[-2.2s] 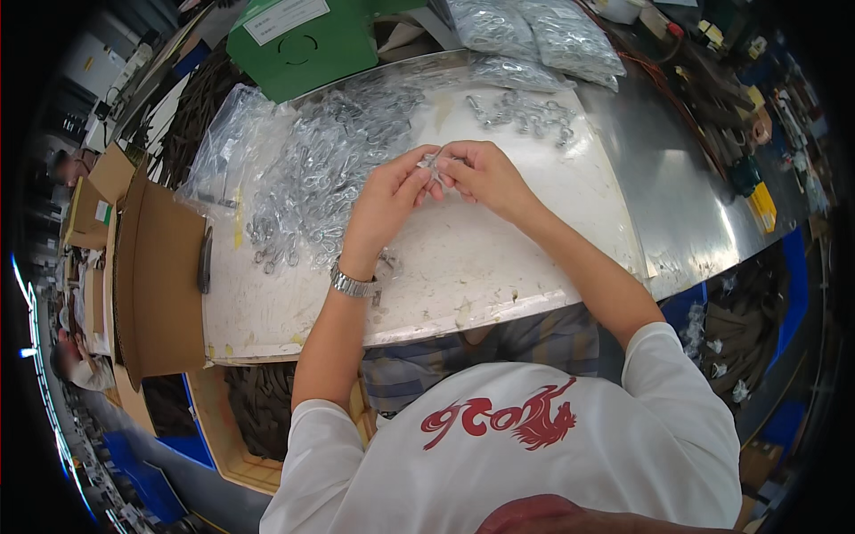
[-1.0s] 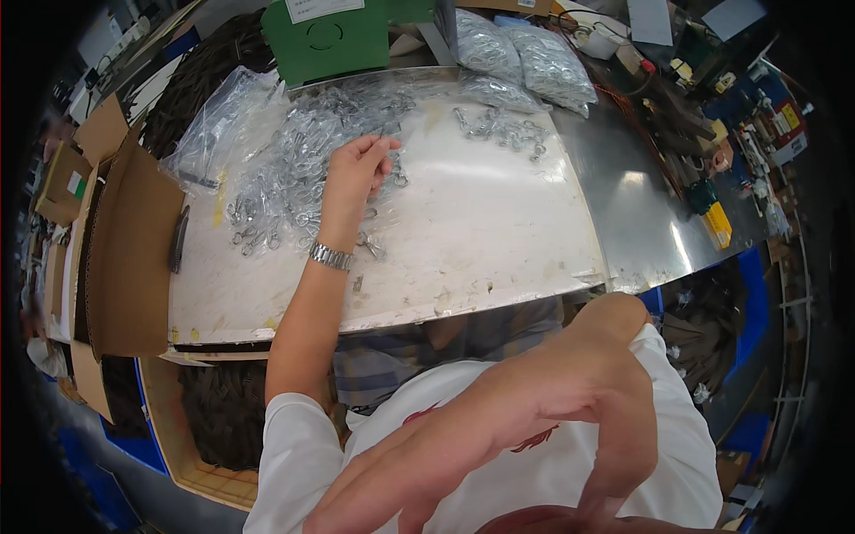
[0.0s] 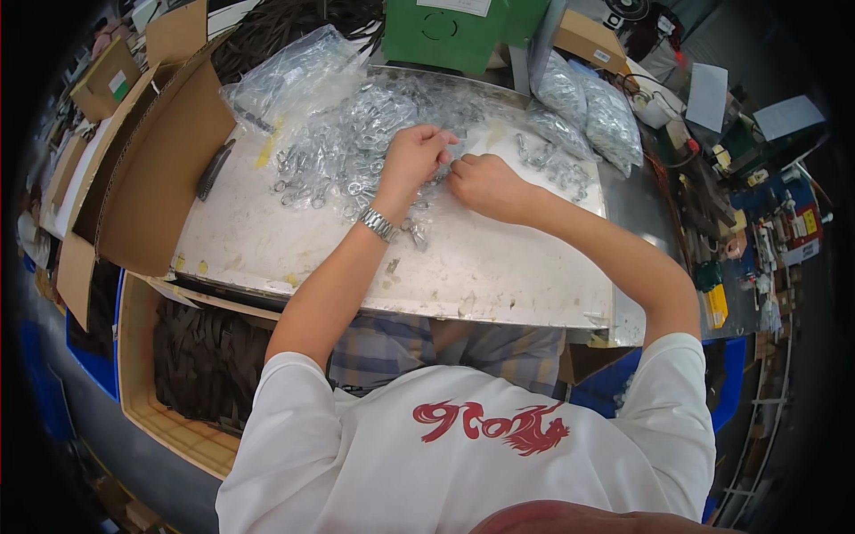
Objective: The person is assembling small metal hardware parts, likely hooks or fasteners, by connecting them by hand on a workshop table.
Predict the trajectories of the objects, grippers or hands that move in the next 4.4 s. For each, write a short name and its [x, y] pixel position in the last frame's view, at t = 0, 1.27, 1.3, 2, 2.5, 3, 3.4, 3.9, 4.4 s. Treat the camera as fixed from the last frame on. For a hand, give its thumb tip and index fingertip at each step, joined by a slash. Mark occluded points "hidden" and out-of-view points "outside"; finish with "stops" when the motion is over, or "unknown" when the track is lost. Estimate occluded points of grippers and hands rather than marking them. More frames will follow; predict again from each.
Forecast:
metal snap hook with clear sleeve: [448, 166] [485, 172] [486, 175] [490, 185] [485, 169] [487, 174] [475, 166] [481, 169] [483, 170]
thin pick tool with yellow end: hidden [466, 159] [465, 162] [472, 173] [464, 164] [465, 166] [450, 155] stops
left hand: [445, 136]/[454, 143] [482, 171]/[480, 187] [483, 174]/[480, 187] [490, 186]/[491, 195] [484, 180]/[486, 187] [484, 182]/[485, 188] [474, 169]/[474, 172] stops
right hand: [466, 191]/[465, 187] [495, 158]/[482, 161] [495, 159]/[482, 161] [497, 163]/[486, 166] [498, 156]/[477, 157] [501, 157]/[473, 162] [516, 155]/[497, 156] [506, 159]/[487, 159] [509, 158]/[491, 158]

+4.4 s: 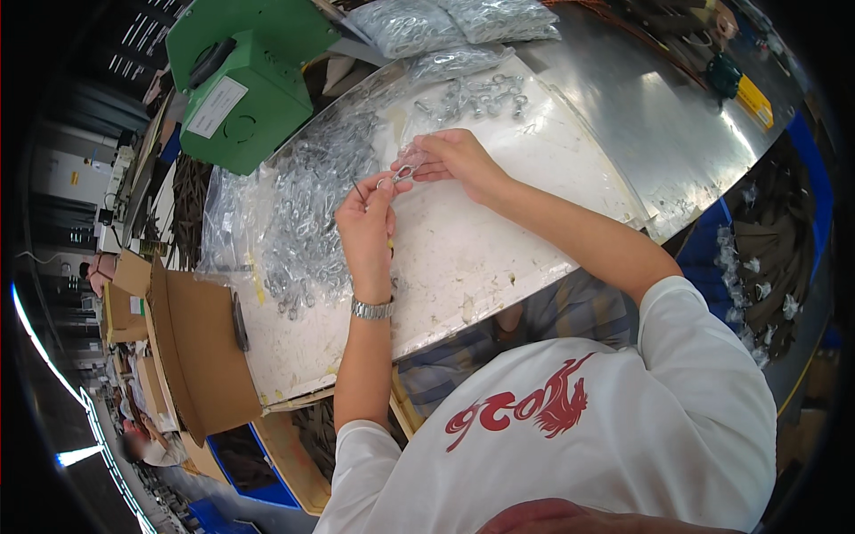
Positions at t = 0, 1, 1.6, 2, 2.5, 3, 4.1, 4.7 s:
metal snap hook with clear sleeve: [402, 172] [402, 164] [402, 198] [404, 188] [392, 183] [404, 172] hidden hidden
metal snap hook with clear sleeve: hidden hidden [389, 282] [389, 282] [389, 282] [389, 282] [368, 201] [394, 188]
thin pick tool with yellow end: [358, 192] [369, 190] [358, 184] [361, 184] [376, 222] hidden hidden [369, 177]
left hand: [387, 180]/[394, 177] [392, 176]/[388, 169] [379, 181]/[388, 178] [387, 176]/[391, 173] [372, 189]/[388, 171] [387, 183]/[392, 166] [409, 179]/[405, 183] [391, 178]/[399, 189]
right hand: [415, 140]/[405, 151] [405, 156]/[396, 164] [396, 185]/[385, 165] [405, 175]/[399, 194] [404, 180]/[407, 192] [415, 175]/[419, 185] [426, 162]/[422, 159] [403, 179]/[407, 185]

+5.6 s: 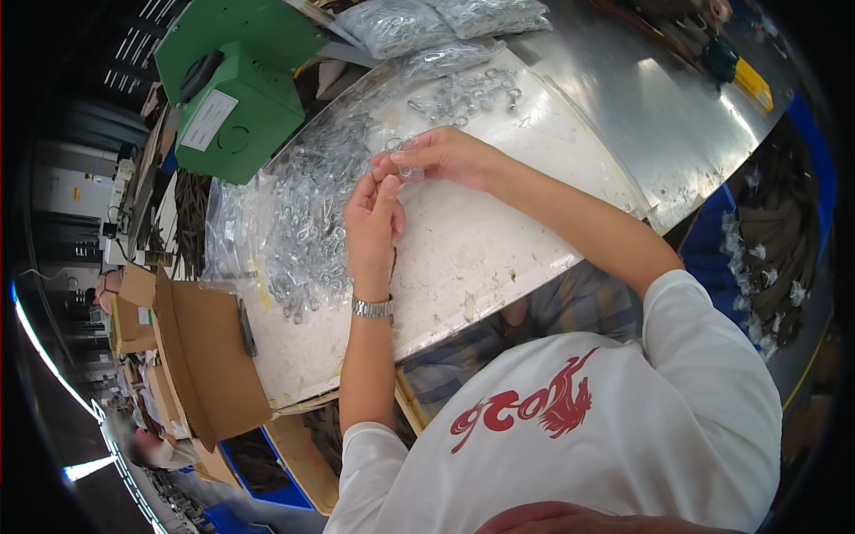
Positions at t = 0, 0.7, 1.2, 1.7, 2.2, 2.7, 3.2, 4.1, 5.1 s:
metal snap hook with clear sleeve: [399, 158] [398, 175] [397, 189] [384, 175] [385, 170] [386, 169] [381, 178] [382, 191] [384, 192]
thin pick tool with yellow end: [373, 176] [385, 187] [374, 188] [351, 195] [363, 194] [367, 191] [372, 188] [350, 188] [334, 193]
left hand: [383, 174]/[395, 171] [408, 182]/[422, 182] [399, 188]/[407, 186] [377, 181]/[383, 174] [388, 181]/[376, 164] [389, 179]/[376, 159] [396, 177]/[389, 156] [373, 178]/[381, 184] [352, 180]/[357, 182]
right hand: [394, 154]/[387, 167] [398, 154]/[387, 170] [410, 134]/[399, 150] [407, 144]/[395, 152] [402, 150]/[391, 151] [406, 147]/[390, 154] [399, 162]/[387, 175] [400, 177]/[398, 195] [403, 188]/[409, 199]

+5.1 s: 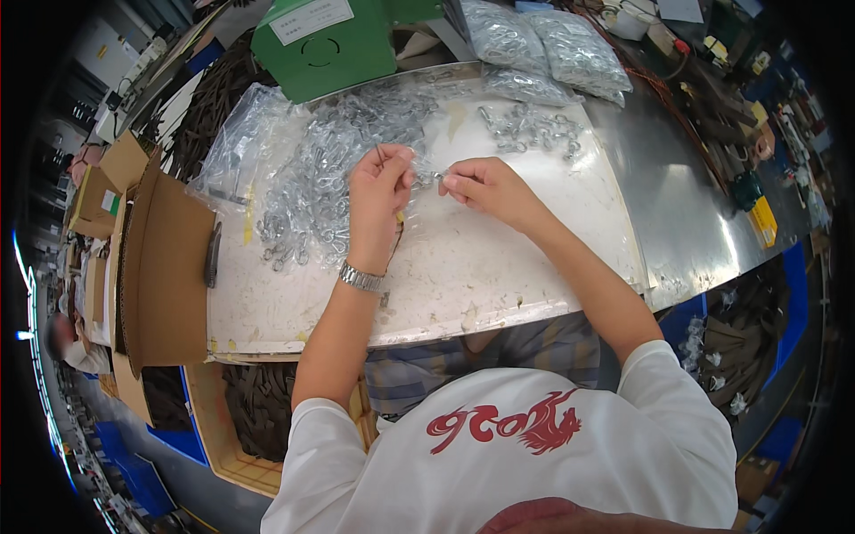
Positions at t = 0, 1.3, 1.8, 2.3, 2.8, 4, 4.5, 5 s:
metal snap hook with clear sleeve: hidden hidden [411, 115] [438, 164] [445, 174] [454, 170] [433, 174] [445, 166]
thin pick tool with yellow end: [379, 156] [347, 136] [336, 144] [405, 155] [407, 167] [426, 174] [410, 168] [398, 171]
left hand: [404, 153]/[406, 157] [359, 141]/[375, 139] [351, 144]/[363, 141] [423, 167]/[427, 176] [428, 170]/[432, 178] [449, 179]/[457, 185] [439, 179]/[443, 179] [431, 170]/[437, 165]
right hand: [447, 182]/[445, 195] [444, 143]/[431, 124] [408, 130]/[410, 122] [452, 154]/[447, 158] [454, 159]/[451, 162] [465, 141]/[447, 152] [477, 134]/[460, 145] [471, 139]/[453, 150]

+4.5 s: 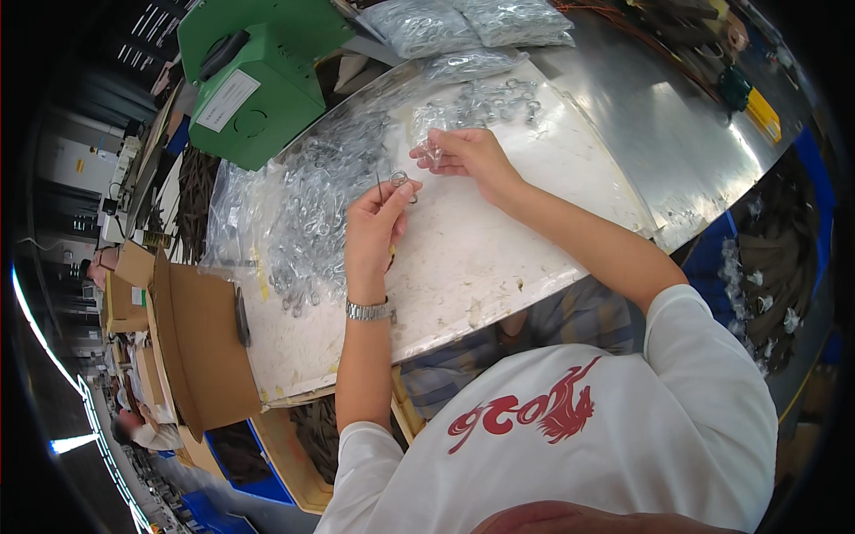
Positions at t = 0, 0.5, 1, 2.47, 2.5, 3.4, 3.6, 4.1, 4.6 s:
metal snap hook with clear sleeve: [403, 186] [413, 174] [405, 173] [410, 168] [408, 173] hidden hidden hidden hidden
metal snap hook with clear sleeve: hidden hidden hidden hidden hidden hidden hidden [390, 173] [413, 182]
thin pick tool with yellow end: [379, 188] [369, 195] [389, 192] [362, 193] [366, 193] [349, 176] [340, 176] [360, 176] [380, 176]
left hand: [409, 189]/[415, 186] [399, 183]/[405, 175] [410, 179]/[396, 161] [365, 183]/[378, 176] [370, 186]/[383, 177] [359, 178]/[373, 174] [348, 177]/[366, 174] [347, 168]/[357, 163] [394, 178]/[398, 197]
right hand: [431, 132]/[422, 148] [427, 139]/[417, 154] [417, 165]/[403, 173] [421, 177]/[430, 183] [419, 181]/[428, 189] [462, 108]/[448, 80] [415, 181]/[405, 160] [404, 164]/[410, 171] [416, 166]/[417, 177]

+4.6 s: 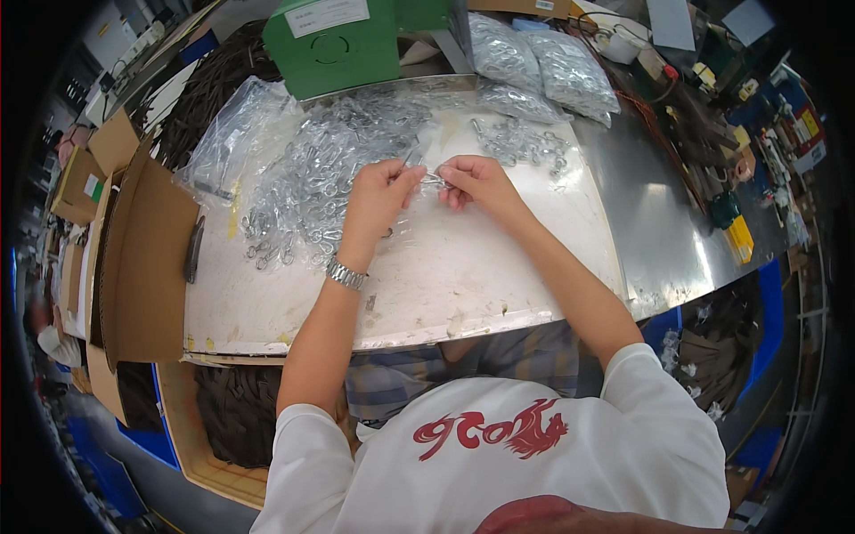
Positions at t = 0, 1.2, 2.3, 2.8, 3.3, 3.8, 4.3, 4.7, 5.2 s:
metal snap hook with clear sleeve: [433, 182] [457, 171] [440, 181] [432, 180] [440, 173] [439, 173] [432, 198] [434, 185] [431, 188]
thin pick tool with yellow end: [406, 163] hidden hidden [407, 167] [401, 177] [398, 172] [395, 168] [396, 169] [401, 218]
left hand: [419, 170]/[412, 190] [445, 173]/[448, 184] [443, 192]/[443, 199] [430, 179]/[436, 180] [429, 178]/[425, 164] [424, 178]/[425, 164] [422, 182]/[428, 182] [425, 180]/[429, 171] [423, 186]/[442, 180]
right hand: [442, 169]/[436, 179] [466, 158]/[466, 164] [455, 156]/[436, 167] [472, 146]/[450, 156] [461, 155]/[440, 163] [444, 167]/[430, 154] [433, 188]/[422, 169] [443, 179]/[431, 195] [435, 189]/[437, 202]

